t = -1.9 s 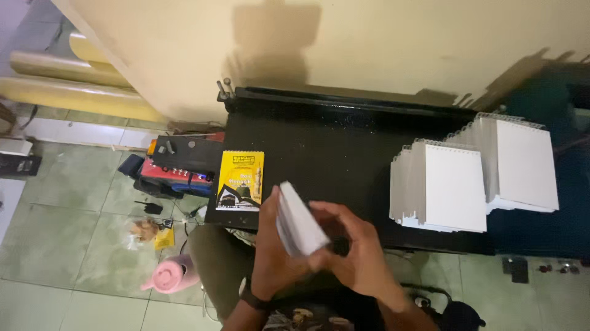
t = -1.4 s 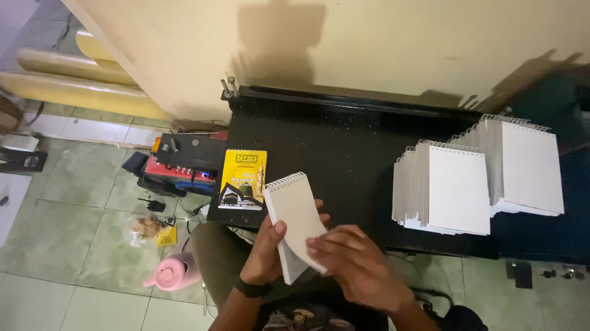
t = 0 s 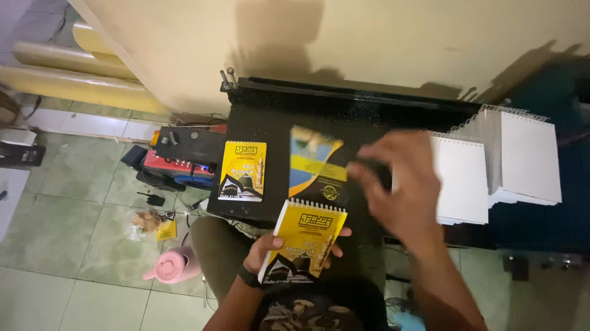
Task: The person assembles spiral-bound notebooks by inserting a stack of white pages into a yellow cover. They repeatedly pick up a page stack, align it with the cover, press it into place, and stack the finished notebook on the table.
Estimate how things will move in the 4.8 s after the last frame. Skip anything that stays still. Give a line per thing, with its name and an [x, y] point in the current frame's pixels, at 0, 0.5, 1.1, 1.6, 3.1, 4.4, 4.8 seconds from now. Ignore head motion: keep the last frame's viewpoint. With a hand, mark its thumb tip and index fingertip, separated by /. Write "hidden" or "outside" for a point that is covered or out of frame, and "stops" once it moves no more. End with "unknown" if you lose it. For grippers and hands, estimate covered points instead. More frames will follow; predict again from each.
spiral notebook with yellow cover and white pages: [302, 244] [301, 246] [298, 248] [293, 220] [240, 175] [239, 180] [239, 180]
spiral notebook with yellow cover and white pages: [460, 179] [460, 179] [460, 179] [460, 179] [460, 179] [458, 179] [436, 194]
left hand: [284, 245]/[336, 222] [280, 256]/[334, 226] [268, 270]/[324, 237] [273, 238]/[270, 203] [231, 188]/[211, 165] [329, 200]/[334, 181] [419, 190]/[416, 184]
right hand: [351, 167]/[363, 157] [344, 213]/[352, 178] [347, 231]/[327, 197] [305, 202]/[305, 189] [254, 189]/[265, 166] [434, 233]/[450, 196] [435, 245]/[422, 216]

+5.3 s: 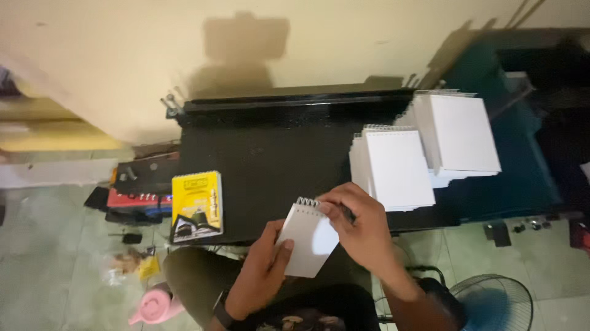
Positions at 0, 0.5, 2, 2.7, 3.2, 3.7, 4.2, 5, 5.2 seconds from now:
spiral notebook with yellow cover and white pages: [309, 239] [293, 254] [287, 225] [294, 204] [295, 199] [293, 155] [296, 132] stops
left hand: [290, 244]/[296, 234] [278, 261]/[285, 249] [294, 255]/[251, 231] [287, 214]/[277, 188] [289, 175]/[289, 174] [286, 139]/[287, 132] [289, 161]/[284, 144] stops
right hand: [323, 208]/[318, 205] [293, 243]/[287, 226] [299, 225]/[301, 210] [307, 207]/[316, 194] [291, 232]/[305, 200] [293, 184]/[300, 160] [304, 160]/[306, 140] [304, 160]/[307, 144] [305, 160]/[306, 144]

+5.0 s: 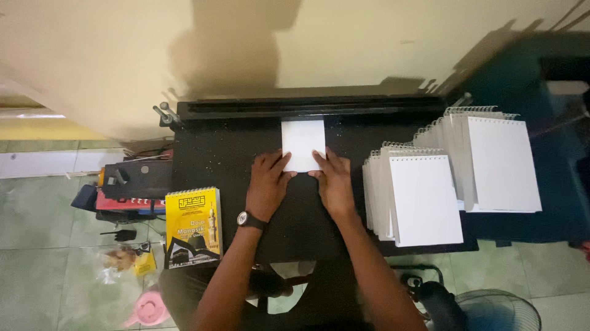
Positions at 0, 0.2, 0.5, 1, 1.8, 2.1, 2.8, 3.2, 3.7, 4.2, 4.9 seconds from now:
spiral notebook with yellow cover and white pages: [303, 144] [304, 145] [304, 143] [303, 144] [306, 197] [287, 224] [274, 257] [270, 265] [270, 269] [269, 274] [265, 283]
left hand: [294, 177]/[290, 159] [295, 176]/[290, 158] [296, 176]/[290, 157] [295, 175]/[289, 158] [304, 217]/[278, 201] [314, 243]/[259, 194] [233, 277]/[236, 229] [248, 265]/[239, 258] [251, 272]/[239, 271] [250, 281]/[235, 279] [246, 284]/[227, 282]
right hand: [311, 174]/[315, 156] [313, 175]/[314, 157] [312, 174]/[315, 156] [313, 175]/[315, 157] [315, 224]/[330, 210] [299, 281]/[312, 251] [319, 264]/[317, 249] [314, 260]/[312, 255] [314, 256]/[311, 255] [311, 263]/[319, 261] [319, 265]/[306, 257]

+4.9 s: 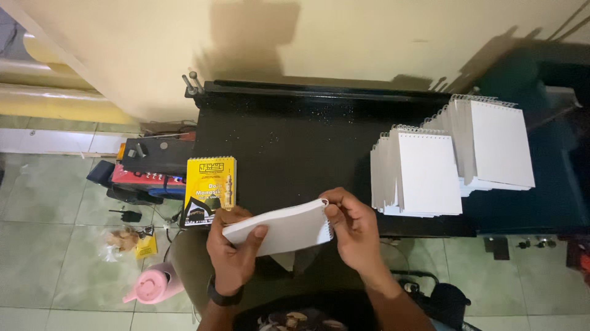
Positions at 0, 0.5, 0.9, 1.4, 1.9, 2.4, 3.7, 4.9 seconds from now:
spiral notebook with yellow cover and white pages: [280, 228] [281, 230] [279, 229] [276, 227] [277, 228] [275, 226] [275, 226] [281, 269]
left hand: [262, 230]/[245, 229] [262, 237]/[247, 235] [261, 236]/[247, 236] [254, 233]/[240, 231] [254, 235]/[242, 231] [250, 233]/[240, 231] [283, 235]/[277, 193] [259, 280]/[318, 260]
right hand: [332, 210]/[319, 209] [327, 216]/[324, 210] [322, 217]/[328, 221] [320, 225]/[318, 225] [314, 235]/[329, 231] [313, 234]/[321, 233] [306, 269]/[294, 250] [335, 227]/[346, 200]

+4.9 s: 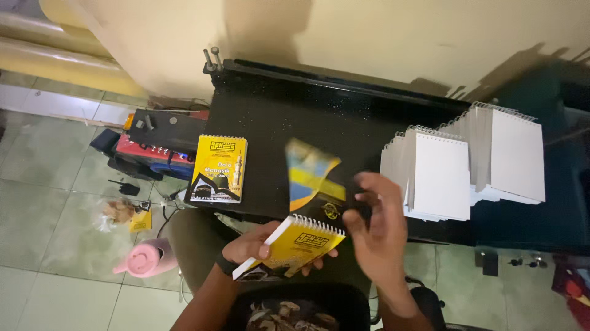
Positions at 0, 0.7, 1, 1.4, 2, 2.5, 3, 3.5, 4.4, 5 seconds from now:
spiral notebook with yellow cover and white pages: [290, 248] [283, 255] [298, 234] [244, 205] [219, 166] stops
spiral notebook with white pages: [442, 176] [442, 176] [442, 176] [442, 176] [442, 176] [442, 176] [405, 196] [311, 228] [307, 237] [305, 243]
left hand: [270, 255]/[326, 245] [258, 274]/[312, 258] [258, 245]/[267, 236] [214, 212]/[227, 207] [211, 182]/[190, 158] [209, 185]/[190, 160] [253, 194]/[259, 172] [298, 233]/[300, 214] [292, 240]/[298, 223] [291, 236]/[304, 224]
right hand: [349, 213]/[363, 188] [334, 262]/[311, 229] [316, 226]/[313, 218] [251, 200]/[254, 191] [214, 180]/[252, 161] [361, 220]/[381, 173] [422, 244]/[409, 211] [334, 210]/[335, 183] [314, 214]/[308, 208] [326, 219]/[318, 210]

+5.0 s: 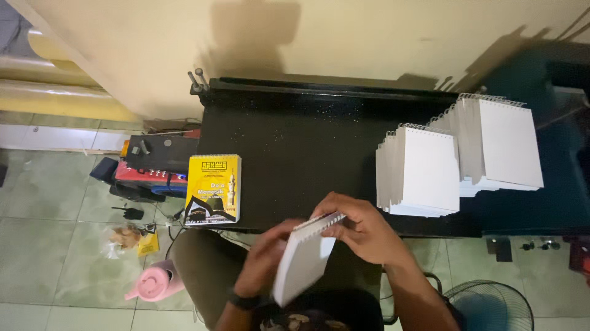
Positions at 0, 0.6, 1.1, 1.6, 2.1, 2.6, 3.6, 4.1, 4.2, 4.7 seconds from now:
spiral notebook with white pages: [304, 257] [317, 190] [317, 189] [322, 130] [321, 124] [322, 124] [323, 125] [322, 126] [323, 127] [322, 176]
left hand: [290, 251]/[303, 237] [308, 214]/[285, 196] [309, 226]/[310, 201] [317, 161]/[318, 148] [317, 151]/[317, 139] [318, 151]/[318, 141] [317, 151]/[318, 140] [316, 154]/[317, 140] [318, 161]/[317, 144] [307, 187]/[286, 173]
right hand: [321, 232]/[313, 223] [322, 169]/[319, 161] [320, 164]/[320, 161] [326, 151]/[338, 136] [334, 153]/[331, 140] [336, 151]/[334, 137] [337, 155]/[337, 140] [332, 157]/[342, 138] [331, 160]/[343, 143] [334, 201]/[352, 187]

